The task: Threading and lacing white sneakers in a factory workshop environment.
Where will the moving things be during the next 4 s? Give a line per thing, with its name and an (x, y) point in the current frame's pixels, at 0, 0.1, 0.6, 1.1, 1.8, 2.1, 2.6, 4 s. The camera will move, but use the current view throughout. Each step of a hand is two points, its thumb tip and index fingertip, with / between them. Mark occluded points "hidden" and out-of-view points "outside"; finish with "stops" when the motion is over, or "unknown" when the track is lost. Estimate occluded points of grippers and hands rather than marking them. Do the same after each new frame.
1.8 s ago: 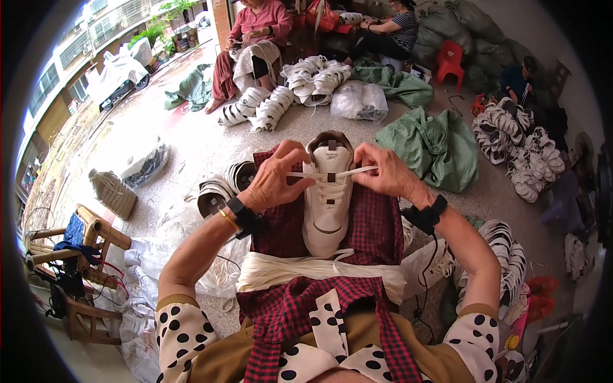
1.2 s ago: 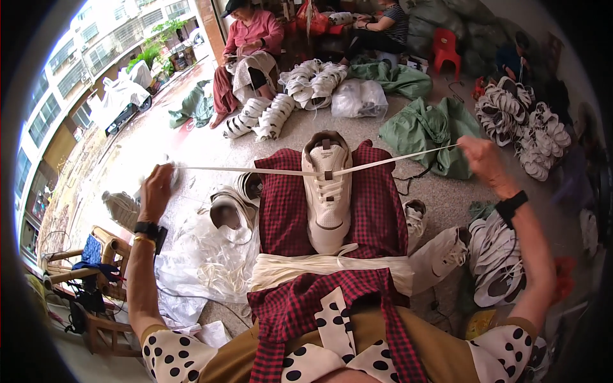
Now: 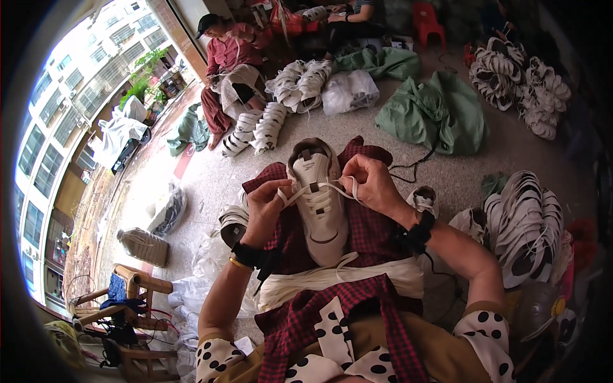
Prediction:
white flat shoelace: (316, 190) (316, 190) (321, 191) (324, 191) (328, 188) (323, 188) (314, 187) (316, 187)
left hand: (287, 188)/(293, 183) (286, 190)/(292, 183) (293, 190)/(296, 185) (299, 186)/(305, 174) (307, 180)/(312, 179) (311, 180)/(307, 182) (322, 137)/(328, 148) (278, 186)/(282, 175)
right hand: (343, 182)/(347, 177) (342, 180)/(346, 176) (343, 178)/(339, 167) (347, 172)/(335, 170) (327, 158)/(333, 160) (302, 109)/(303, 123) (310, 109)/(309, 117) (351, 174)/(339, 165)

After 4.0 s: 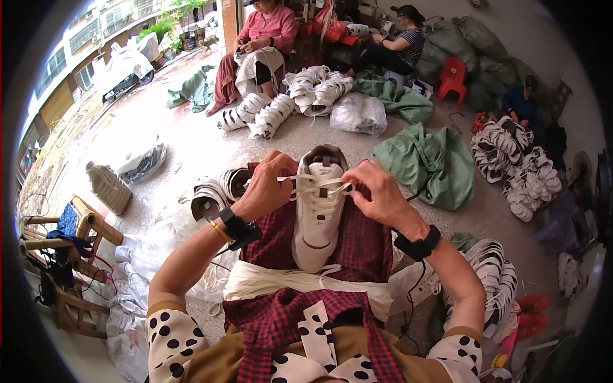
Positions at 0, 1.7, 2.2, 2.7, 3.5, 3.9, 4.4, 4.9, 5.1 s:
left hand: (284, 176)/(291, 167) (285, 179)/(288, 171) (242, 164)/(248, 156) (237, 155)/(240, 151) (324, 183)/(334, 180) (326, 182)/(335, 178) (332, 180)/(336, 179) (271, 153)/(278, 151) (270, 162)/(273, 157)
right hand: (359, 190)/(352, 178) (364, 179)/(366, 175) (402, 166)/(397, 161) (433, 158)/(431, 151) (352, 177)/(356, 178) (347, 186)/(352, 181) (344, 178)/(347, 176) (354, 185)/(350, 182) (377, 167)/(373, 159)

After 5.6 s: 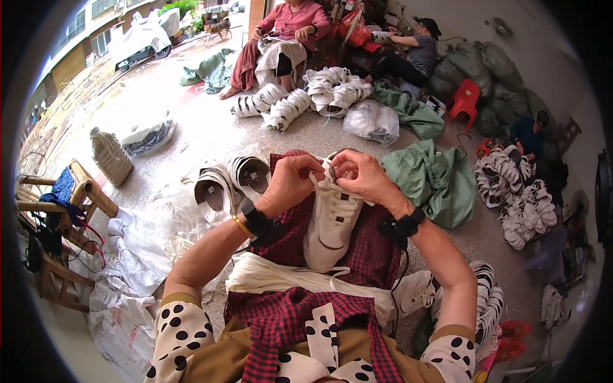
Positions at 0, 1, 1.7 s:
white sneaker with brown collar: (333, 214) (333, 211) (320, 232)
white sneaker: (405, 255) (405, 255) (352, 196)
left hand: (321, 175)/(320, 172) (313, 160)/(316, 161) (294, 183)/(305, 170)
right hand: (339, 180)/(335, 166) (353, 168)/(352, 164) (370, 147)/(361, 150)

